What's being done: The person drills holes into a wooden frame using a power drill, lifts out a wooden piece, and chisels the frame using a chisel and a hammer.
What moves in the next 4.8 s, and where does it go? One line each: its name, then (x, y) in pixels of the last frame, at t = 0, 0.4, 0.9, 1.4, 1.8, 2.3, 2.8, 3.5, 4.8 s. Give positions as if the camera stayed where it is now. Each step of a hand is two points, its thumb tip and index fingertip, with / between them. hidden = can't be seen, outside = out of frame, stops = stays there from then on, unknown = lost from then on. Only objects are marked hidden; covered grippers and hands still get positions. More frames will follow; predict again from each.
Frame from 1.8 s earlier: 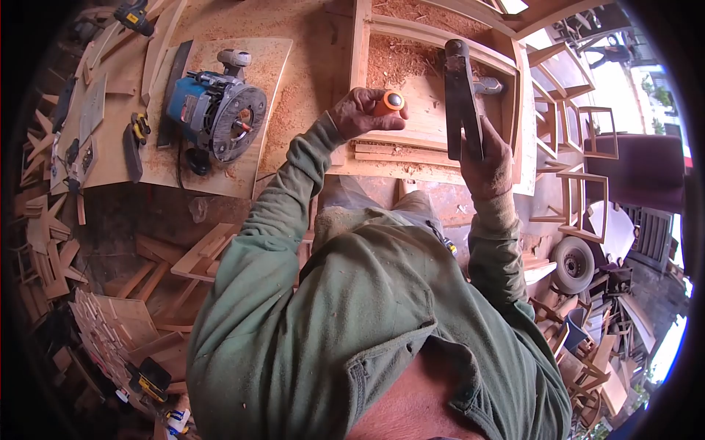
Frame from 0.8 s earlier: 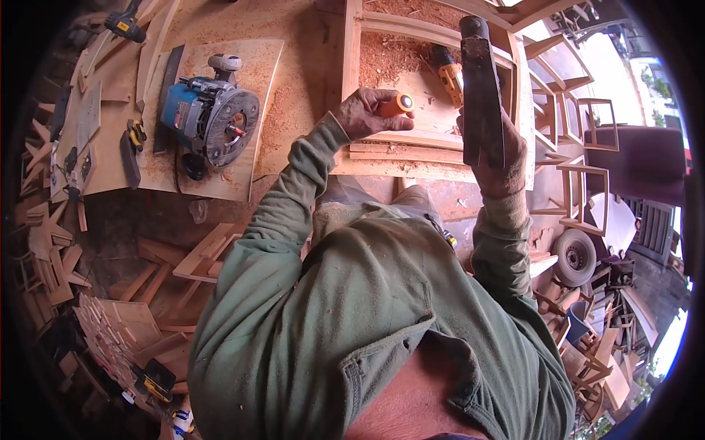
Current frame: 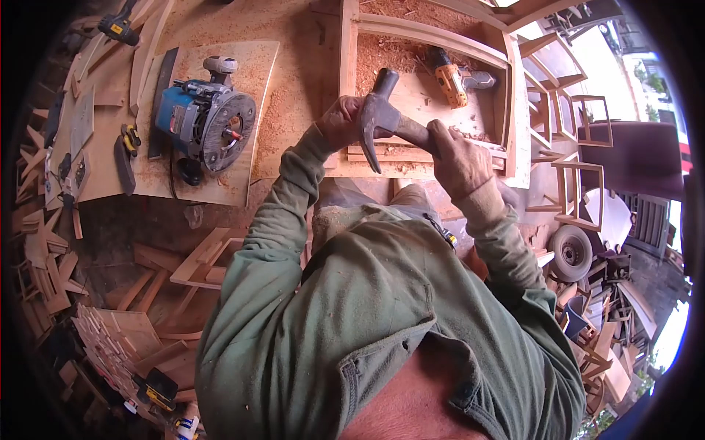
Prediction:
orange-handled chisel: (375, 119) (364, 123) (378, 91) (378, 83) (374, 91) (371, 118) (371, 127) (399, 126) (402, 132)
claw hammer: (402, 125) (460, 94) (425, 94) (478, 111) (453, 108) (557, 151) (613, 202) (469, 128) (466, 151)
left hand: (387, 131)/(390, 119) (384, 142)/(382, 135) (402, 105)/(397, 100) (409, 98)/(394, 99) (404, 106)/(390, 109) (393, 132)/(375, 130) (393, 141)/(377, 140) (422, 129)/(420, 122) (420, 141)/(417, 126)
right hand: (440, 143)/(438, 134) (476, 128)/(473, 98) (431, 137)/(438, 113) (458, 144)/(460, 137) (446, 145)/(447, 139) (472, 133)/(488, 110) (513, 153)/(505, 155) (465, 153)/(474, 137) (447, 163)/(447, 156)

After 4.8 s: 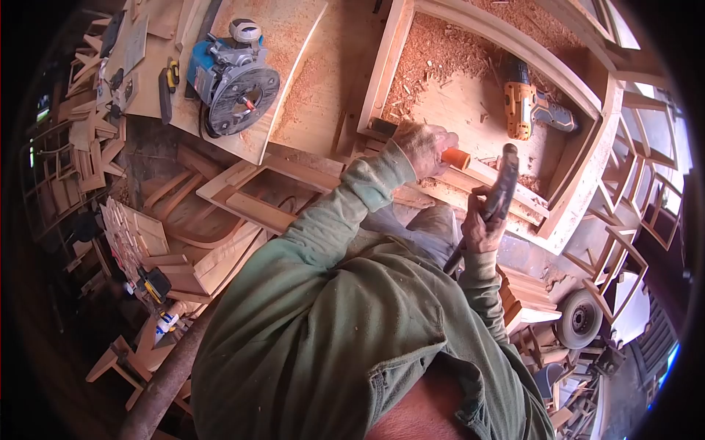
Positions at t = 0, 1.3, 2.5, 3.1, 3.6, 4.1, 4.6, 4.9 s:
orange-handled chisel: (430, 147) (409, 67) (394, 74) (364, 80) (336, 120) (344, 132) (356, 151) (372, 98)
claw hammer: (498, 196) (497, 125) (438, 46) (429, 53) (410, 86) (392, 122) (382, 155) (433, 114)
left hand: (447, 165)/(449, 147) (442, 75)/(428, 76) (427, 77)/(410, 82) (403, 83)/(397, 89) (375, 102)/(368, 115) (361, 114)/(364, 125) (383, 129)/(354, 106) (402, 101)/(400, 100)
right hand: (471, 199)/(475, 190) (491, 152)/(497, 139) (454, 69)/(456, 55) (451, 72)/(455, 63) (443, 105)/(437, 72) (434, 136)/(426, 104) (415, 163)/(400, 137) (458, 136)/(460, 122)

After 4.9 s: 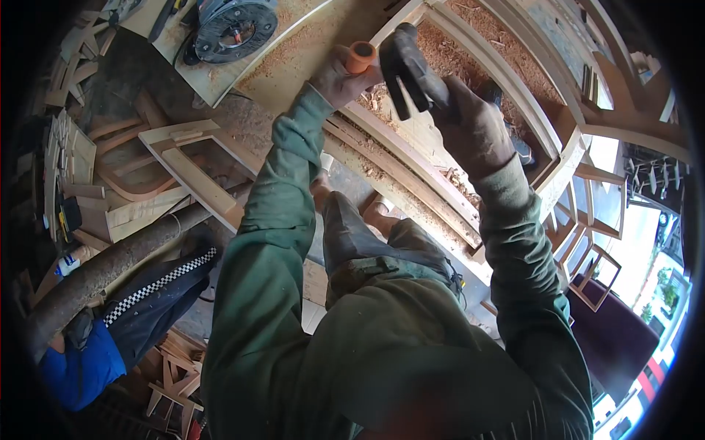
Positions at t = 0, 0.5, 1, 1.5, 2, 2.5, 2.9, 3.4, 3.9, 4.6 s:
orange-handled chisel: (359, 60) (347, 32) (315, 57) (308, 65) (302, 73) (443, 83) (382, 39) (392, 60) (388, 70) (354, 108)
claw hammer: (416, 77) (496, 114) (442, 88) (380, 27) (357, 79) (504, 90) (494, 92) (478, 97) (452, 128) (415, 152)
left hand: (385, 71)/(383, 72) (385, 30)/(382, 27) (357, 49)/(339, 64) (351, 61)/(350, 68) (335, 63)/(342, 63) (465, 90)/(453, 82) (410, 33)/(402, 43) (412, 82)/(394, 80) (400, 102)/(378, 90) (357, 134)/(345, 117)
right hand: (434, 103)/(439, 92) (475, 149)/(483, 122) (430, 126)/(443, 113) (395, 84)/(420, 28) (386, 105)/(389, 86) (494, 111)/(501, 108) (484, 103)/(490, 107) (462, 113)/(477, 112) (427, 139)/(440, 148) (396, 166)/(406, 156)

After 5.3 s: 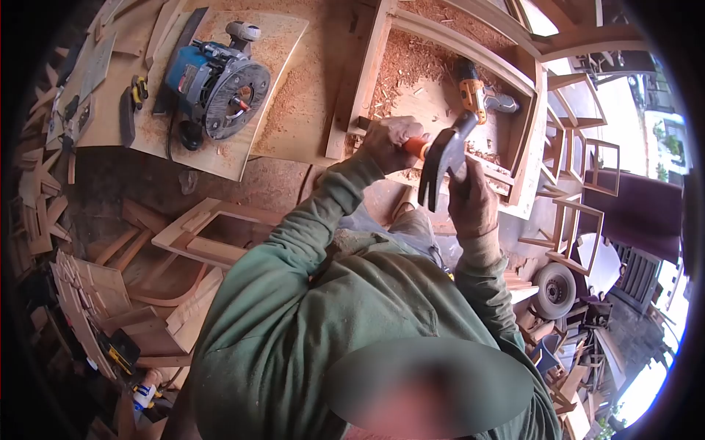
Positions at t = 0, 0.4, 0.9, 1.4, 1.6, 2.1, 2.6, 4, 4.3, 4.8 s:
orange-handled chisel: (403, 141) (488, 158) (583, 215) (590, 279) (591, 297) (598, 257) (600, 211) (553, 173) (552, 175) (541, 171)
claw hammer: (447, 159) (546, 169) (605, 231) (605, 299) (603, 318) (613, 278) (619, 231) (621, 170) (578, 171) (589, 171)
left hand: (427, 143)/(414, 137) (502, 159)/(488, 143) (617, 219)/(625, 197) (615, 288)/(624, 285) (614, 280)/(622, 280) (625, 276)/(628, 271) (666, 259)/(667, 254) (563, 167)/(555, 167) (562, 167)/(554, 166) (553, 162)/(547, 167)
right hand: (454, 174)/(461, 158) (522, 174)/(529, 154) (590, 222)/(601, 212) (605, 295)/(607, 298) (598, 300)/(600, 304) (604, 262)/(607, 264) (611, 216)/(616, 213) (614, 189)/(604, 168) (581, 196)/(568, 176) (588, 191)/(581, 179)

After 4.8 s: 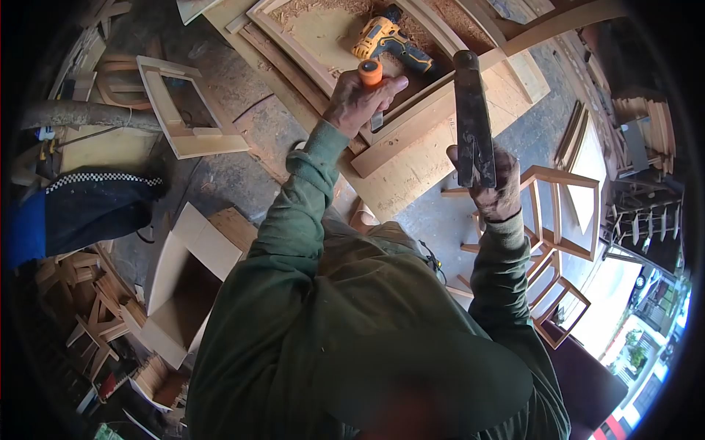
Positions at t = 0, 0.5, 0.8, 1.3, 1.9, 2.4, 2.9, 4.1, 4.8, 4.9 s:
orange-handled chisel: (371, 84) (378, 86) (378, 90) (371, 99) (376, 97) (358, 105) (340, 114) (369, 92) (376, 109) (375, 112)
claw hammer: (474, 123) (468, 120) (465, 112) (454, 112) (451, 109) (432, 97) (407, 106) (438, 108) (452, 94) (475, 97)
left hand: (401, 82)/(393, 92) (408, 88)/(398, 106) (407, 97)/(404, 102) (404, 104)/(397, 113) (405, 104)/(400, 106) (388, 112)/(394, 106) (368, 105)/(370, 107) (404, 94)/(386, 103) (410, 111)/(392, 118) (408, 110)/(387, 117)
right hand: (458, 156)/(459, 144) (456, 152)/(458, 135) (455, 146)/(458, 127) (445, 149)/(456, 137) (444, 147)/(454, 136) (458, 141)/(472, 108) (429, 145)/(432, 132) (434, 147)/(445, 134) (447, 139)/(464, 117) (468, 137)/(483, 108)

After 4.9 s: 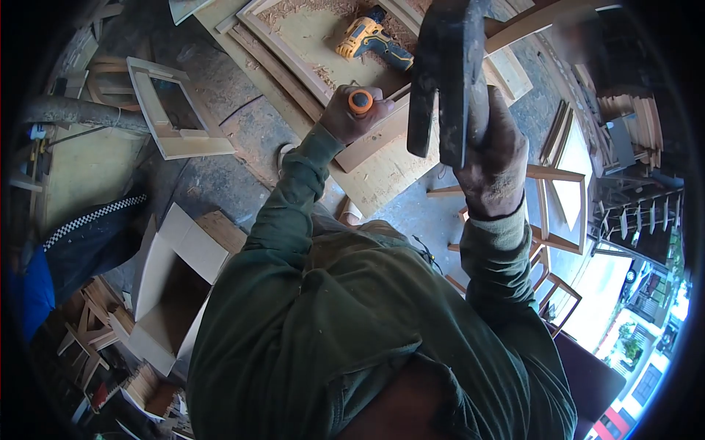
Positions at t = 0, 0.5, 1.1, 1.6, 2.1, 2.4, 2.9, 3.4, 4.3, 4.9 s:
orange-handled chisel: (359, 104) (371, 113) (358, 72) (386, 55) (409, 77) (412, 88) (399, 92) (355, 83) (341, 110) (346, 122)
claw hammer: (454, 79) (385, 94) (419, 117) (450, 93) (475, 77) (439, 89) (451, 97) (428, 80) (400, 84) (364, 136)
left hand: (391, 101)/(371, 109) (388, 117)/(385, 101) (388, 69)/(382, 75) (412, 59)/(401, 68) (426, 89)/(409, 92) (432, 99)/(420, 98) (422, 115)/(404, 110) (388, 85)/(372, 98) (366, 108)/(368, 103) (366, 123)/(360, 120)
right hand: (448, 117)/(461, 89) (422, 134)/(421, 113) (431, 151)/(435, 139) (436, 123)/(445, 118) (457, 98)/(463, 98) (440, 112)/(449, 111) (441, 122)/(446, 126) (432, 107)/(442, 103) (415, 112)/(421, 98) (397, 146)/(377, 122)

